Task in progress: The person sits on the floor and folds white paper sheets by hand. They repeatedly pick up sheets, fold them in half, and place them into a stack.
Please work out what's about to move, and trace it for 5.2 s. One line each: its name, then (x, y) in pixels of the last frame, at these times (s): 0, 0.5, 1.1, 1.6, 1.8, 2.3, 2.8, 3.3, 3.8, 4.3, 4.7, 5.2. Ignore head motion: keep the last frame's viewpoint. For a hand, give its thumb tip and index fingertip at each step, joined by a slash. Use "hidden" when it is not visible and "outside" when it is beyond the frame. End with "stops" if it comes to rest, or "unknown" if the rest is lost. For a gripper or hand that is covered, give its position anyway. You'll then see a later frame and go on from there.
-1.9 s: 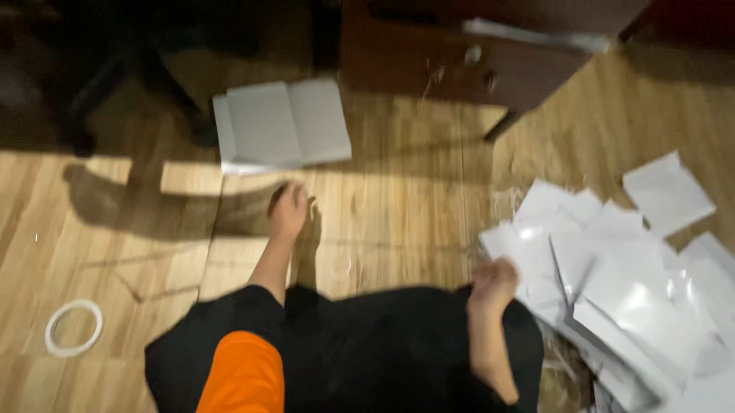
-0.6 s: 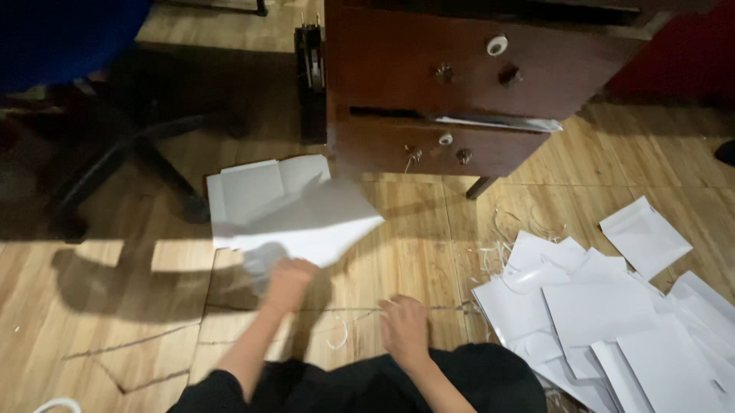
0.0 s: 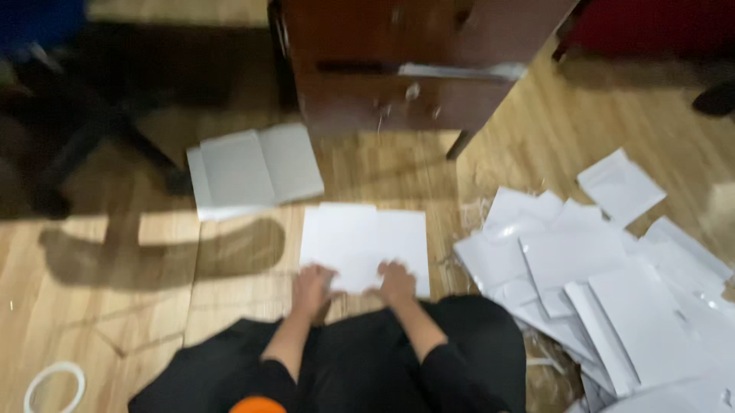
white paper sheet folded into an envelope: (364, 249) (361, 245) (362, 253) (364, 257) (365, 258) (362, 253) (359, 252) (349, 247) stops
left hand: (343, 301)/(337, 280) (327, 269)/(322, 247) (353, 251)/(339, 227) (355, 252)/(341, 228) (355, 251)/(341, 229) (354, 252)/(341, 227) (349, 247)/(334, 222) (369, 299)/(351, 269) (364, 293)/(351, 268) (363, 291)/(352, 270) (365, 297)/(362, 292) (364, 296)/(360, 294)
right hand: (367, 300)/(381, 282) (373, 248)/(381, 222) (360, 238)/(357, 227) (388, 226)/(390, 232) (390, 225)/(391, 231) (399, 218)/(405, 222) (438, 207)/(438, 210) (386, 289)/(382, 284) (377, 298)/(377, 296) (383, 307)/(379, 296) (377, 295)/(375, 291) (374, 296)/(374, 296)

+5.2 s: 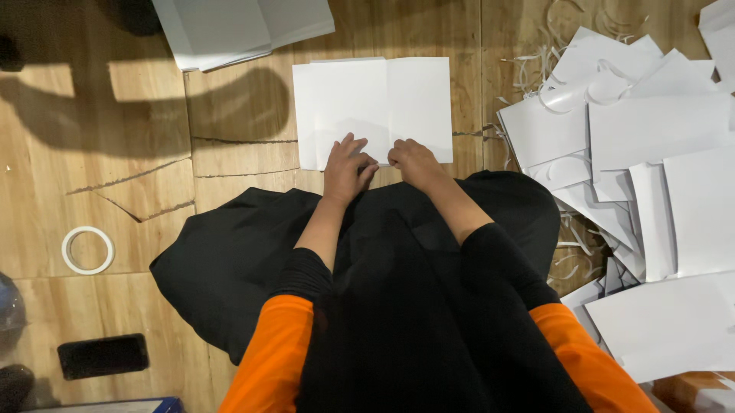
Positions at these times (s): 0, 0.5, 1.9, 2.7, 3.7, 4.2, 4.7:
white paper sheet folded into an envelope: (372, 112) (374, 114) (393, 101) (382, 95) (389, 100) (393, 104) (396, 105)
left hand: (382, 170)/(378, 168) (381, 171)/(376, 169) (332, 111)/(333, 104) (344, 146)/(334, 146) (349, 151)/(342, 103) (350, 152)/(344, 107) (351, 153)/(333, 96)
right hand: (393, 169)/(393, 170) (408, 162)/(406, 159) (452, 101)/(453, 101) (425, 136)/(459, 120) (340, 124)/(357, 98) (341, 115)/(360, 89) (370, 77)/(386, 67)

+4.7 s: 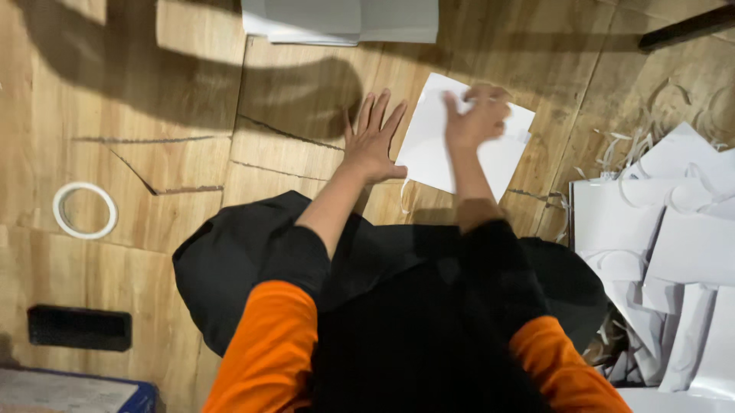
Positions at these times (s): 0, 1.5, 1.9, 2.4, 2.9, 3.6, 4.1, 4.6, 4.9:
white paper sheet folded into an envelope: (465, 139) (420, 138) (420, 134) (434, 148) (707, 256) stops
white paper sheet with blue printed side: (340, 19) (340, 19) (340, 19) (340, 19) outside outside outside outside (453, 128)
left hand: (406, 180)/(405, 113) (470, 209)/(468, 184) (465, 197)/(472, 178) (437, 163)/(445, 145) (333, 41)/(330, 24) (316, 49)/(310, 28) (311, 33)/(304, 41) (295, 9)/(287, 24) (414, 191)/(417, 188)
right hand: (450, 102)/(473, 100) (482, 159)/(514, 162) (462, 222)/(488, 191) (478, 187)/(489, 181) (570, 213)/(572, 215) (515, 199)/(519, 195) (503, 196)/(505, 191) (505, 197)/(510, 189) (433, 205)/(435, 178)

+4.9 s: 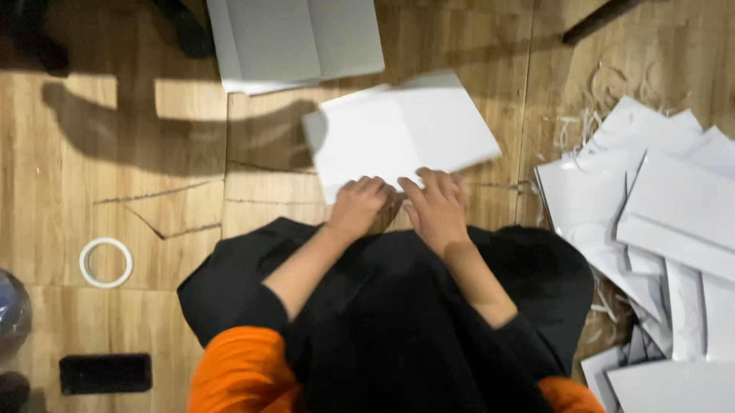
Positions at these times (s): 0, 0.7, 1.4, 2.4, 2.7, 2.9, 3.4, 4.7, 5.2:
white paper sheet with blue printed side: (400, 138) (417, 160) (406, 183) (408, 188) (406, 186) (407, 185) (400, 182) (405, 183) (378, 159)
left hand: (387, 202)/(390, 199) (358, 216)/(345, 158) (398, 173)/(384, 142) (397, 174)/(385, 146) (398, 174)/(385, 146) (399, 173)/(386, 145) (397, 174)/(385, 145) (399, 172)/(386, 144) (393, 175)/(372, 139)
right hand: (410, 212)/(404, 187) (430, 213)/(444, 183) (397, 160)/(396, 143) (445, 136)/(450, 138) (436, 136)/(440, 148) (438, 140)/(439, 148) (454, 123)/(457, 131) (432, 135)/(439, 125) (504, 149)/(511, 141)

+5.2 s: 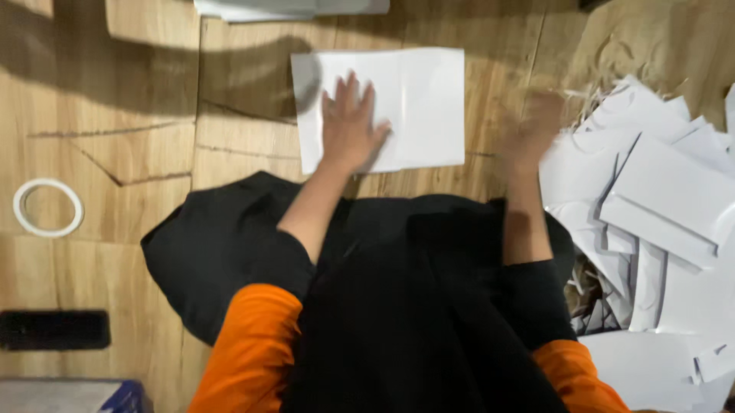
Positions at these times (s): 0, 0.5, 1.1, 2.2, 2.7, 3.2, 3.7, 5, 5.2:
white paper sheet with blue printed side: (380, 110) (381, 110) (383, 108) (382, 108) (388, 131) (481, 64) (413, 129) (412, 101) (411, 100)
left hand: (391, 132)/(371, 89) (396, 165)/(384, 133) (395, 164)/(384, 134) (398, 173)/(389, 149) (383, 155)/(376, 153) (357, 104)/(360, 93) (358, 146)/(363, 142) (354, 155)/(347, 153) (355, 156)/(346, 147)
right hand: (513, 116)/(521, 107) (406, 173)/(404, 171) (412, 177)/(412, 175) (407, 178)/(409, 169) (650, 178)/(698, 184) (553, 127)/(569, 119) (454, 155)/(455, 142) (448, 158)/(466, 156) (449, 163)/(477, 147)

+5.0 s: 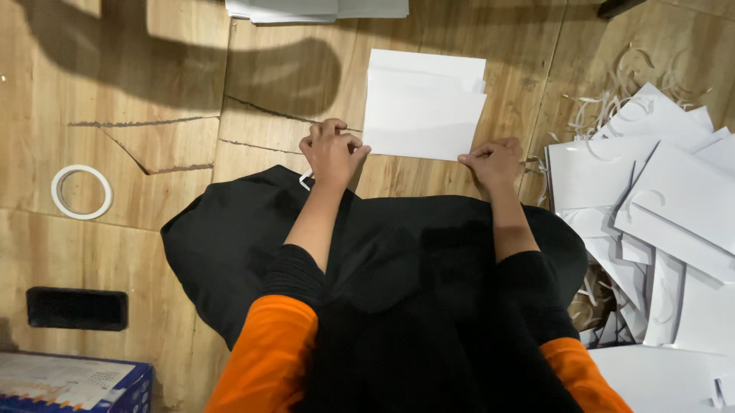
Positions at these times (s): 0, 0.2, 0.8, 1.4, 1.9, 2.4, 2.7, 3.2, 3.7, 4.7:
white paper sheet with blue printed side: (424, 106) (423, 105) (423, 135) (424, 139) (431, 138) (406, 132) (398, 133) (397, 130) (399, 128) (646, 173)
left hand: (365, 156)/(359, 154) (366, 158)/(358, 148) (374, 182)/(369, 134) (373, 185)/(374, 124) (379, 184)/(384, 126) (441, 191)/(445, 159) (443, 197)/(452, 172) (443, 192)/(445, 162) (438, 184)/(442, 150) (323, 21)/(317, 4)
right hand: (458, 163)/(476, 161) (458, 167)/(487, 152) (383, 171)/(398, 112) (371, 145)/(398, 113) (500, 145)/(501, 139) (455, 169)/(471, 158) (453, 149)/(478, 142) (448, 146)/(477, 139) (445, 185)/(477, 144) (574, 170)/(555, 173)

